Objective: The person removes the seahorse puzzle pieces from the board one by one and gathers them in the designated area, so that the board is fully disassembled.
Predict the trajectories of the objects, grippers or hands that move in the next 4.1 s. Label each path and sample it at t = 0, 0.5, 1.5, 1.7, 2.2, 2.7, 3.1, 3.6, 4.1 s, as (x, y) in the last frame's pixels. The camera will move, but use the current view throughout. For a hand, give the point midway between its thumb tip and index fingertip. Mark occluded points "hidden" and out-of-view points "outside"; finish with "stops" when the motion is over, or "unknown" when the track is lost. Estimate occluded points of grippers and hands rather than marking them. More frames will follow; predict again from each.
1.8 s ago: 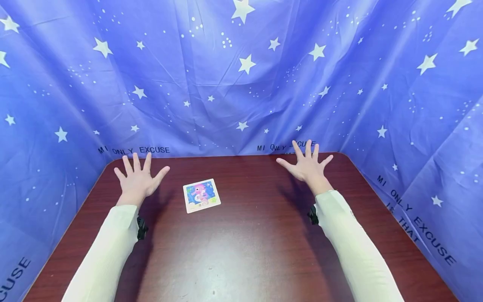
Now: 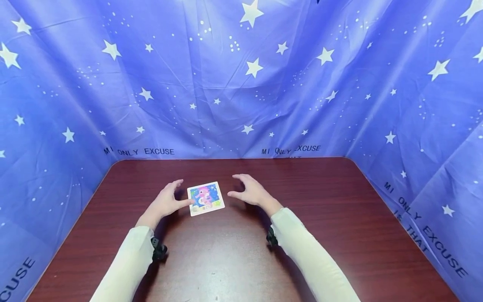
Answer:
wooden seahorse puzzle board: (206, 198) (205, 198) (205, 198) (207, 198) (217, 198) (230, 198) (240, 198) (247, 200) (248, 200)
blue puzzle piece: (213, 189) (213, 189) (213, 188) (214, 188) (225, 189) (238, 189) (248, 190) (254, 191) (255, 192)
pink and blue puzzle piece: (204, 190) (204, 190) (204, 190) (205, 190) (216, 191) (229, 191) (239, 191) (245, 192) (246, 192)
left hand: (189, 191) (197, 197) (197, 204) (199, 205) (209, 204) (223, 204) (235, 205) (240, 206) (241, 205)
right hand: (234, 185) (220, 196) (213, 200) (214, 200) unknown

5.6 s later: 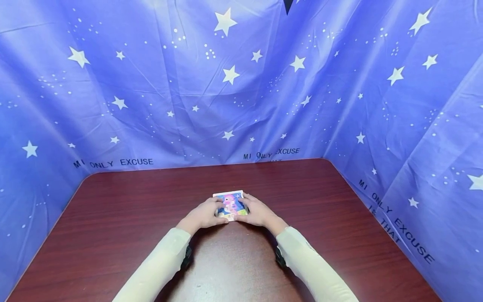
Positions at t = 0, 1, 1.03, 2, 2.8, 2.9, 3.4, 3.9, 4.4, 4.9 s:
right hand: (239, 209) (245, 200) (245, 200) (241, 197) stops

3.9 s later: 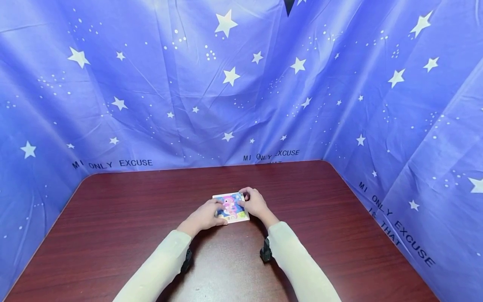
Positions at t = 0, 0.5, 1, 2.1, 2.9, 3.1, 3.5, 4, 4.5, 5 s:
blue puzzle piece: (238, 197) (237, 197) (236, 197) (239, 196) (248, 195) (251, 195) (256, 194) (263, 193) (269, 192) (274, 192)
right hand: (242, 198) (242, 198) (242, 196) (245, 193) (255, 193) (257, 192) (263, 191) (270, 191) (276, 191) (282, 190)

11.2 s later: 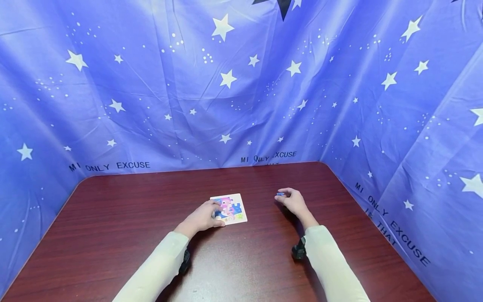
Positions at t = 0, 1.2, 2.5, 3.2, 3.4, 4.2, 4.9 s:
right hand: (281, 195) (256, 197) (240, 200) (235, 201) stops

